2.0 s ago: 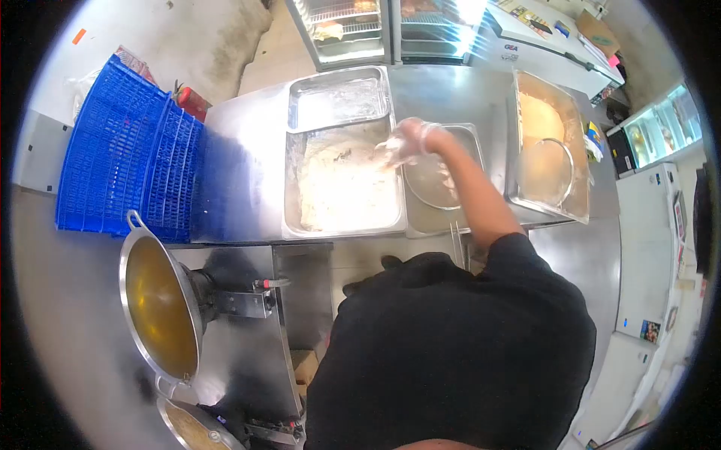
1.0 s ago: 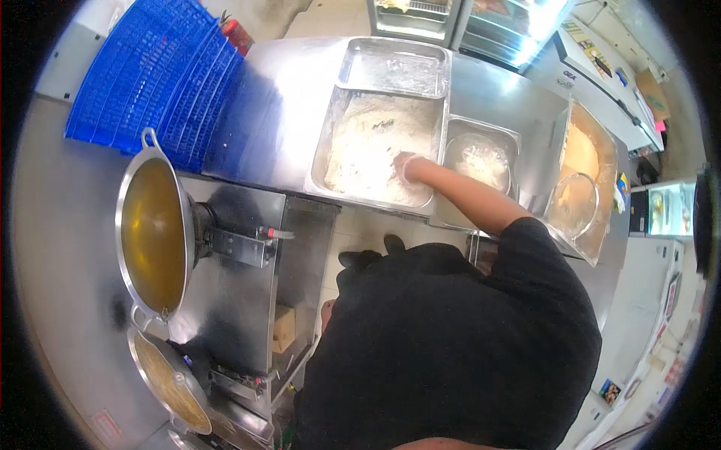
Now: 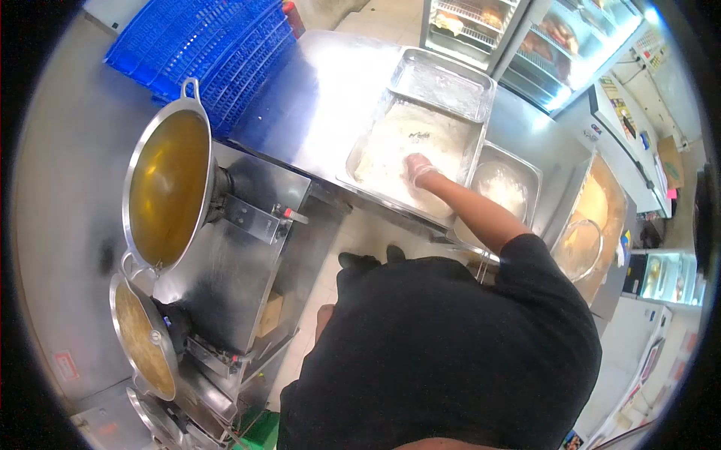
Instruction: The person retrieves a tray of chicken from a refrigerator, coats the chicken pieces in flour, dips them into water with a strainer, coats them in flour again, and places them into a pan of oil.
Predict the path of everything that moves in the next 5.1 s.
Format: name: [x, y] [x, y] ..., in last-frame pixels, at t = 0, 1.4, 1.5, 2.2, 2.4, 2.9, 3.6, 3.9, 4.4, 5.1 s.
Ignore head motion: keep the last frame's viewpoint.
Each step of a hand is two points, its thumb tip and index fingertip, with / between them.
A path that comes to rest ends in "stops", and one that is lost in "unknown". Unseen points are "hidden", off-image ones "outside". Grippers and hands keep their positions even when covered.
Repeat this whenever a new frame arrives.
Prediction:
handful of floured chicken pieces: hidden hidden hidden [400, 141] [414, 138] [434, 142] [498, 161] hidden hidden hidden
left hand: [336, 311]/[335, 314] [341, 323]/[338, 326] [338, 316]/[335, 318] [336, 316]/[336, 317] [335, 312]/[336, 313] [331, 299]/[332, 300] [330, 286]/[334, 286] [330, 298]/[329, 298] [338, 317]/[336, 319] [333, 306]/[334, 304]
right hand: [402, 172]/[408, 169] [394, 149]/[397, 140] [397, 143]/[400, 136] [392, 143]/[396, 135] [400, 141]/[409, 132] [432, 157]/[432, 138] [490, 170]/[492, 163] [435, 156]/[436, 154] [428, 160]/[431, 159] [424, 163]/[431, 159]

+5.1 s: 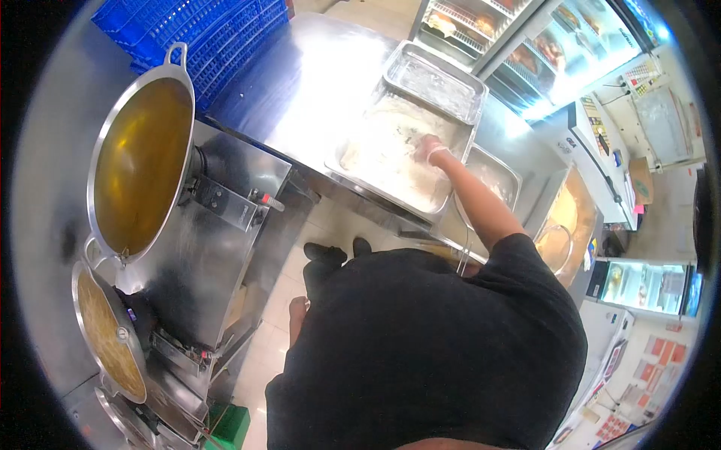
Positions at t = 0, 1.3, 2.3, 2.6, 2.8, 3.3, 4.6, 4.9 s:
left hand: [306, 298]/[306, 296] [310, 312]/[311, 312] [308, 309]/[304, 312] [313, 319]/[308, 324] [314, 320]/[310, 323] [311, 311]/[307, 315] [311, 302]/[307, 305] [311, 310]/[308, 311]
right hand: [411, 158]/[418, 155] [368, 143]/[373, 136] [384, 124]/[390, 120] [375, 128]/[379, 122] [381, 140]/[384, 136] [386, 176]/[388, 172] [399, 156]/[404, 147] [382, 147]/[389, 138]

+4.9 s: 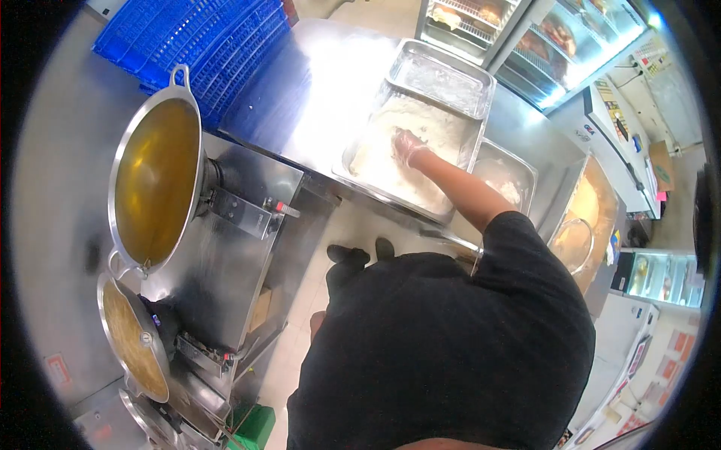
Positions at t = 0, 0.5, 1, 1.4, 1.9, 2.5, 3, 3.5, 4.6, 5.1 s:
handful of floured chicken pieces: [398, 142] [431, 127] [487, 142] [489, 147] hidden hidden hidden hidden hidden hidden
left hand: [330, 312]/[327, 314] [329, 308]/[325, 308] [320, 284]/[322, 283] [322, 292]/[325, 293] [327, 316]/[324, 310] [305, 268]/[309, 266] [304, 260]/[305, 263] stops
right hand: [392, 148]/[399, 139] [418, 133]/[431, 128] [488, 145]/[491, 141] [483, 151]/[481, 145] [374, 151]/[378, 142] [389, 185]/[399, 165] [407, 141]/[414, 128] [392, 189]/[405, 182] [398, 151]/[401, 143] [405, 155]/[408, 153]

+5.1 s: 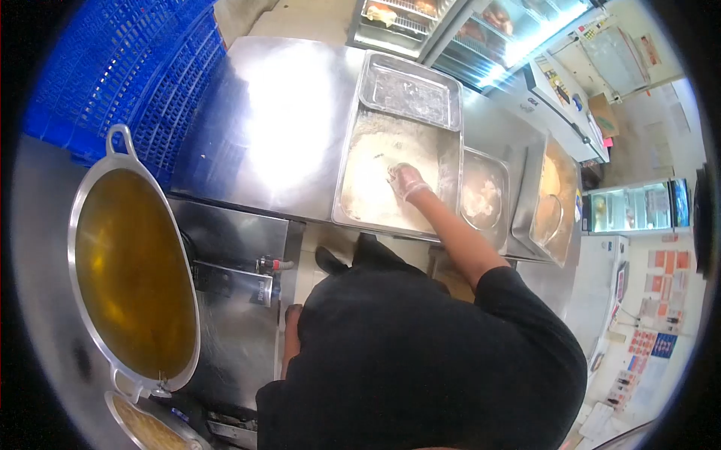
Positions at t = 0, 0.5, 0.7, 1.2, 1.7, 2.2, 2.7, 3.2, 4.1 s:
handful of floured chicken pieces: [394, 174] [403, 179] [406, 186] [422, 174] [443, 167] [483, 169] hidden hidden hidden
left hand: [303, 304]/[302, 308] [304, 309]/[303, 312] [308, 311]/[307, 313] [305, 310]/[304, 313] [305, 307]/[303, 307] [307, 304]/[308, 305] [300, 309]/[303, 309] [305, 325]/[305, 326] unknown
right hand: [391, 179]/[393, 176] [399, 184]/[400, 176] [400, 190]/[401, 184] [417, 181]/[419, 166] [436, 169]/[434, 160] [478, 168]/[482, 162] [368, 203]/[387, 187] [367, 218]/[358, 197] [368, 202]/[362, 186]

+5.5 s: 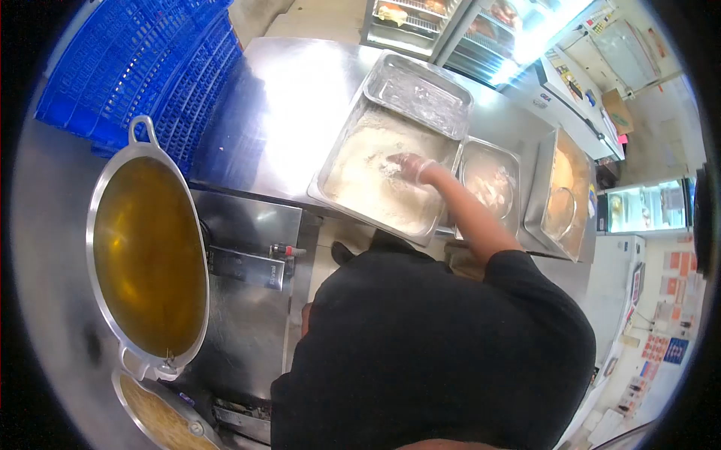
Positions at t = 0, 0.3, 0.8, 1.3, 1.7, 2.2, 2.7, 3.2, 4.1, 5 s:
handful of floured chicken pieces: hidden hidden hidden hidden hidden [398, 147] [397, 178] [392, 178] [379, 155] [488, 171]
right hand: [393, 174]/[386, 161] [407, 162]/[404, 153] [383, 184]/[384, 171] [367, 154]/[367, 152] [377, 151]/[376, 146] [398, 156]/[395, 147] [399, 191]/[397, 189] [383, 186]/[389, 179] [373, 168]/[374, 152] [484, 173]/[484, 165]

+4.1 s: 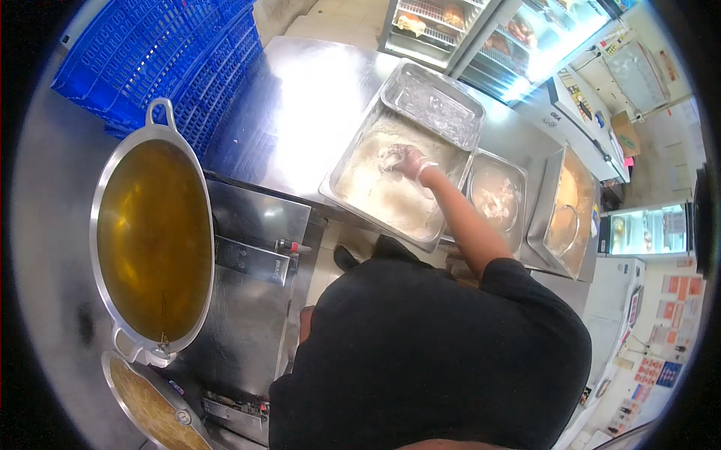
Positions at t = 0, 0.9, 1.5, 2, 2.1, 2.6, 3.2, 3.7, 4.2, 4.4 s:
long-handled wire mesh strainer: [495, 199] [495, 199] [495, 199] [495, 199] [495, 199] [493, 203] [487, 194] [493, 182] [504, 157] [503, 154]
handful of floured chicken pieces: [392, 159] [496, 182] hidden hidden hidden hidden hidden hidden hidden hidden
right hand: [385, 171]/[387, 156] [493, 183]/[492, 176] [523, 206]/[520, 198] [540, 215]/[540, 212] [551, 218]/[552, 216] [570, 234]/[571, 231] [563, 240]/[567, 236] stops

